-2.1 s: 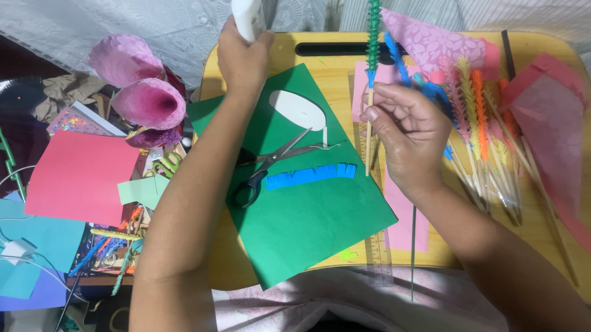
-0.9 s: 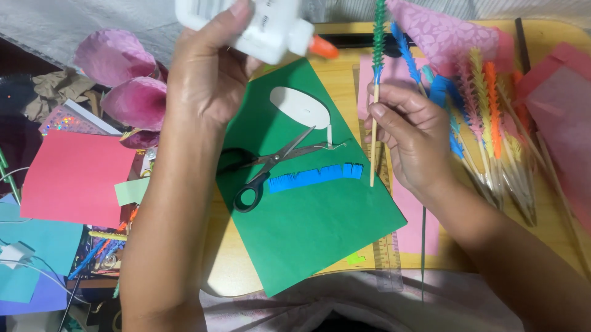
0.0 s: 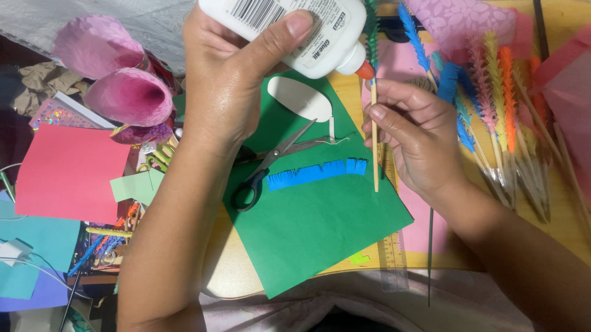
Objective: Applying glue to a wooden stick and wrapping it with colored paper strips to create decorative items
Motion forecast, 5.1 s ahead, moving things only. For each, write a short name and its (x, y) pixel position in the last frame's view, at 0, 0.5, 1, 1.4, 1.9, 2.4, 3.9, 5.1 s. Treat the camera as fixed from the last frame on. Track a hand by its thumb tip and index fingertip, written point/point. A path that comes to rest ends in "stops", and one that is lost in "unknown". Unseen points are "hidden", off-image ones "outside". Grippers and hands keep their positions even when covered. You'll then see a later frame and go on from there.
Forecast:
white glue bottle with orange tip: (290, 26) (288, 28) (292, 32) (292, 32) (293, 33) (292, 33) (302, 35) (297, 6)
left hand: (307, 20)/(288, 12) (306, 21)/(285, 27) (317, 32)/(284, 16) (315, 32)/(282, 13) (318, 31)/(286, 20) (318, 31)/(282, 16) (324, 39)/(291, 17) (265, 5)/outside

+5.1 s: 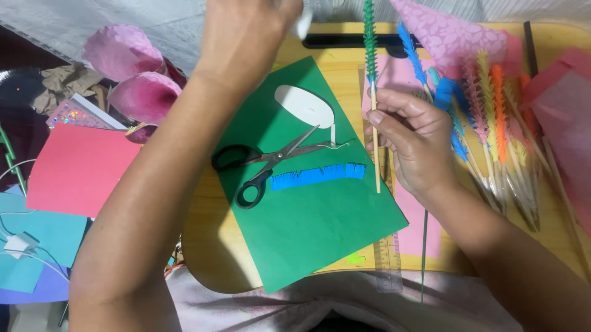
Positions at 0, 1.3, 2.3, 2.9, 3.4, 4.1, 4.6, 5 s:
white glue bottle with orange tip: (303, 20) (261, 19) stops
wooden stick with green paper fringe: (372, 87) (365, 94) (360, 100) (357, 101) (360, 100) (398, 77) (407, 77) (413, 83)
left hand: (274, 18)/(279, 8) (349, 92)/(350, 89) (354, 110)/(350, 104) (351, 104)/(347, 106) (354, 103)/(350, 106) (379, 135)/(363, 138) (380, 151)/(388, 149) (382, 160)/(392, 157)
right hand: (372, 116)/(376, 97) (367, 125)/(369, 101) (360, 135)/(360, 109) (360, 135)/(360, 111) (363, 133)/(360, 109) (392, 109)/(395, 83) (411, 99)/(396, 85) (417, 93)/(414, 90)

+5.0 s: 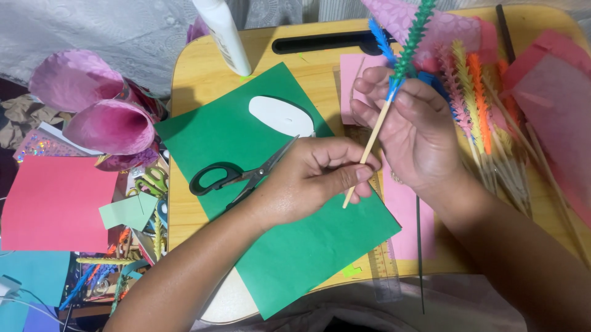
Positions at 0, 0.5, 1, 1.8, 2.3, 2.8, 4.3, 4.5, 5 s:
wooden stick with green paper fringe: (392, 90) (391, 87) (390, 87) (385, 92) (382, 91) (380, 92) (391, 67) (388, 68) (379, 73)
blue fringed paper strip: (303, 190) (303, 190) (303, 190) (303, 190) (303, 190) (303, 190) (303, 190) (303, 190) (349, 185)
left hand: (369, 173)/(379, 168) (366, 167)/(376, 161) (364, 165)/(372, 158) (354, 169)/(367, 105) (351, 167)/(367, 106) (352, 170)/(364, 106) (334, 140)/(337, 130) (345, 176)/(344, 159) (342, 182)/(340, 183)
right hand: (397, 100)/(394, 97) (392, 99)/(392, 97) (392, 97)/(384, 95) (386, 100)/(382, 104) (383, 101)/(381, 108) (382, 101)/(379, 106) (386, 96)/(386, 63) (384, 96)/(382, 66) (377, 105)/(377, 75)

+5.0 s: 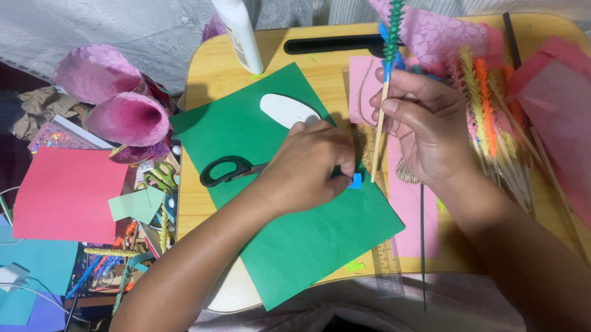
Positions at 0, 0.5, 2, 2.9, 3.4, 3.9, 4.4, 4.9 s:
wooden stick with green paper fringe: (387, 74) (379, 79) (344, 114) (342, 114) (344, 113) (349, 112) (360, 99) (375, 90)
blue fringed paper strip: (355, 181) (333, 169) (309, 185) (303, 221) stops
left hand: (348, 179)/(345, 180) (344, 142)/(342, 122) (343, 123)/(339, 117) (339, 122)/(336, 117) (344, 123)/(342, 113) (340, 126)/(349, 109) (343, 133)/(349, 132) (377, 166)/(360, 180)
right hand: (384, 105)/(385, 76) (379, 108)/(380, 80) (351, 142)/(344, 123) (344, 144)/(343, 119) (345, 139)/(344, 119) (350, 135)/(348, 118) (357, 127)/(362, 104) (363, 117)/(373, 116)

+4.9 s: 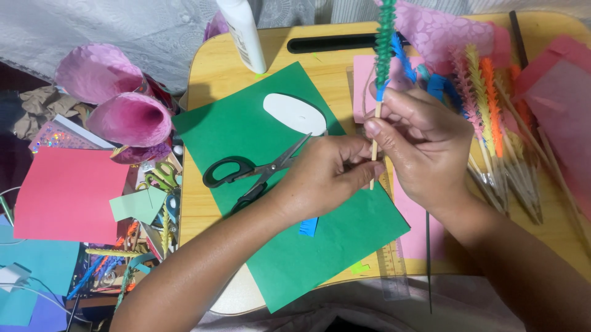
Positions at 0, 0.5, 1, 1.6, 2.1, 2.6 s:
wooden stick with green paper fringe: (380, 90) (367, 84) (362, 82) (359, 82) (356, 74) (405, 67)
left hand: (383, 167)/(365, 182) (372, 158)/(366, 177) (365, 160)/(361, 175) (362, 161)/(347, 173) (370, 152)/(370, 163) (337, 126)/(334, 128)
right hand: (369, 118)/(379, 117) (358, 140)/(370, 83) (359, 150)/(364, 80) (358, 148)/(364, 91) (378, 123)/(372, 115) (382, 113)/(413, 66)

